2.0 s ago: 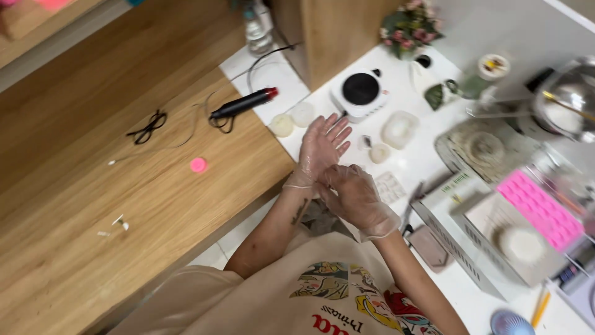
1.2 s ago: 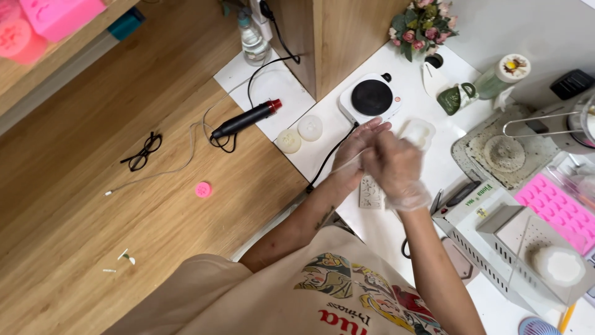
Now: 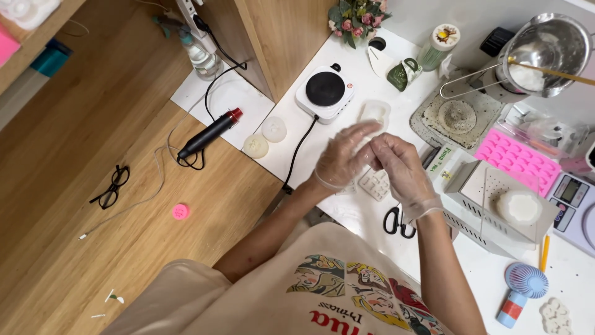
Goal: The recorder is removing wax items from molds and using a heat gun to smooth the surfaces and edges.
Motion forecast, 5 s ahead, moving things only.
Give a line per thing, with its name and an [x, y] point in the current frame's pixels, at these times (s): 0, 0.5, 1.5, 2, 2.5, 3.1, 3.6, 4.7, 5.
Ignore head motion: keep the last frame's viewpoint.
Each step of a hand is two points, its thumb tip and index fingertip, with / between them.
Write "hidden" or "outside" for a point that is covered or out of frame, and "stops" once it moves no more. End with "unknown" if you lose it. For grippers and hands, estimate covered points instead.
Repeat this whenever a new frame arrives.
clear disposable glove: [346, 154] [363, 159] [378, 170] [363, 163] [372, 172] [378, 153] [376, 179] [325, 98] [171, 202]
clear disposable glove: [405, 175] [444, 171] [435, 183] [441, 183] [420, 181] [427, 185] [420, 170] [380, 82] [295, 161]
left hand: [372, 147]/[376, 132] [366, 139]/[401, 146] [372, 148]/[398, 135] [351, 137]/[380, 123] [363, 155]/[390, 135] [348, 129]/[382, 115] [374, 153]/[402, 141] [261, 229]/[265, 204] [235, 185]/[237, 170]
right hand: [374, 148]/[364, 157] [418, 133]/[409, 136] [404, 151]/[398, 153] [403, 152]/[396, 150] [397, 148]/[393, 152] [390, 157]/[386, 156] [419, 123]/[399, 136] [361, 50]/[358, 72] [247, 165]/[235, 151]

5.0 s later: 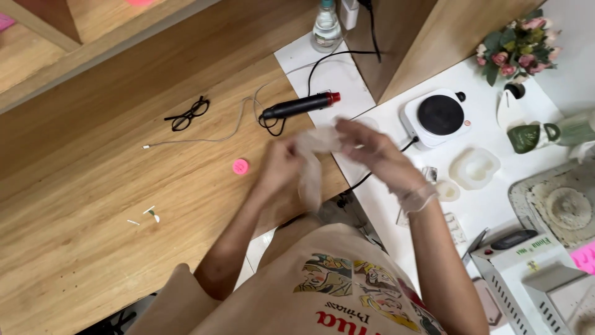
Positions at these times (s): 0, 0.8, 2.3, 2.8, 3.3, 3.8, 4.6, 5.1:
clear disposable glove: [312, 158] [306, 136] stops
clear disposable glove: [389, 166] [412, 160] [420, 170] [439, 172] [419, 180] [423, 177] [431, 177] [423, 173]
left hand: [306, 158]/[311, 145] [399, 170]/[393, 161] [422, 149]/[419, 145] [417, 192]/[421, 159] [443, 139]/[434, 131] [422, 134]/[412, 134] [407, 119]/[399, 120] [401, 150]/[397, 150]
right hand: [341, 148]/[331, 128] [418, 125]/[391, 122] [429, 144]/[416, 135] [436, 169]/[447, 131] [426, 163]/[386, 153] [463, 161]/[417, 140] [484, 173]/[438, 145] [477, 164]/[436, 138]

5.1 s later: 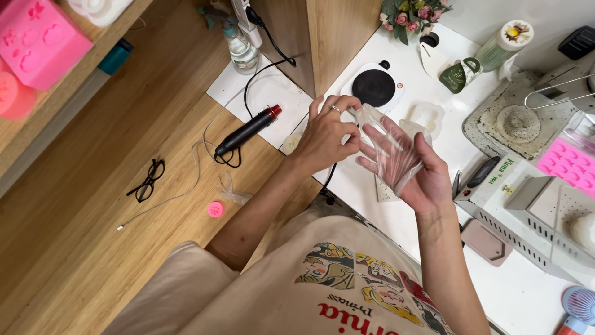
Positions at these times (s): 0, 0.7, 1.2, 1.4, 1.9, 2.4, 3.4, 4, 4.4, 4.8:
clear disposable glove: [232, 192] [232, 192] [232, 192] [232, 192] [232, 192] [232, 192] [270, 310] outside outside outside
clear disposable glove: [389, 151] [401, 139] [376, 149] [358, 155] [241, 176] [279, 194] [290, 167] hidden hidden hidden
left hand: [358, 141]/[354, 141] [366, 148]/[362, 149] [345, 113]/[350, 119] [327, 106]/[331, 115] [236, 161]/[239, 171] [241, 182]/[227, 173] [249, 248]/[249, 245] [146, 292]/[158, 294] [130, 319]/[131, 308] [90, 308]/[88, 299]
right hand: [425, 131]/[382, 119] [446, 124]/[406, 107] [417, 131]/[377, 119] [395, 147]/[354, 138] [387, 175]/[394, 195] [369, 199]/[363, 205] [308, 173]/[310, 169] [181, 279]/[177, 277] [144, 312]/[137, 297] [107, 290]/[92, 278]

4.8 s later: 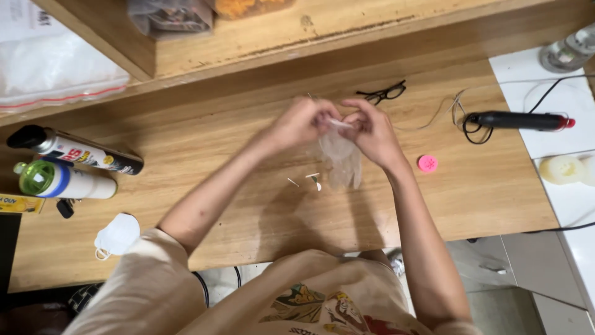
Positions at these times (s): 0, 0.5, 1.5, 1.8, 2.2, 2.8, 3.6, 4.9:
clear disposable glove: [340, 154] [307, 75] [305, 54] [331, 44] hidden hidden hidden hidden
left hand: [329, 129]/[336, 122] [291, 67]/[296, 52] [290, 28]/[286, 25] [391, 140]/[397, 125] [541, 264]/[560, 257] outside outside outside
right hand: [343, 130]/[344, 111] [304, 65]/[305, 62] [377, 102]/[374, 105] [462, 251]/[458, 256] outside outside outside outside

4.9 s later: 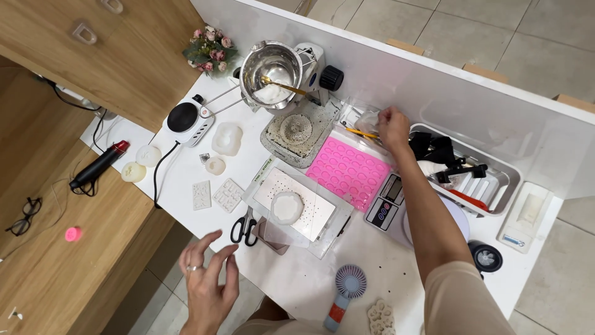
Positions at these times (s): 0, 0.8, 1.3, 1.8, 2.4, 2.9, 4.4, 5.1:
translucent whitish glove: [370, 122] [379, 146] [357, 244] [333, 215] [352, 220] [364, 209] outside outside
translucent whitish glove: [374, 123] [373, 171] outside outside [403, 329] outside hidden outside
left hand: [233, 260]/[235, 249] [309, 211]/[304, 175] [357, 240]/[357, 217] [307, 179]/[314, 183] [353, 180]/[347, 185] [370, 200]/[374, 191] outside [289, 334]/outside
right hand: [380, 119]/[381, 118] [425, 160]/[416, 150] [397, 239]/[399, 214] [421, 238]/[413, 226] [445, 270]/[443, 261] outside outside unknown

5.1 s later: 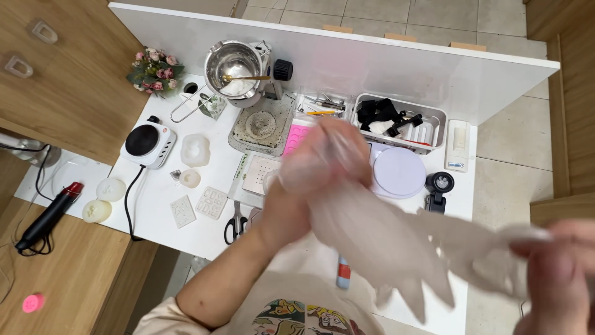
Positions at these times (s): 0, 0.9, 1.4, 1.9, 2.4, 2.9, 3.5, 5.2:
translucent whitish glove: [367, 233] [368, 174] [362, 174] [368, 162] [321, 108] stops
translucent whitish glove: [399, 185] [332, 134] [331, 137] [407, 170] [422, 181] [394, 154] [370, 176] [362, 208]
left hand: [330, 148]/[361, 155] [342, 142]/[356, 140] [343, 144]/[358, 144] [340, 104]/[341, 114] [331, 113]/[331, 96] [388, 158]/[388, 143] [345, 177]/[350, 169] [351, 230]/[356, 162]

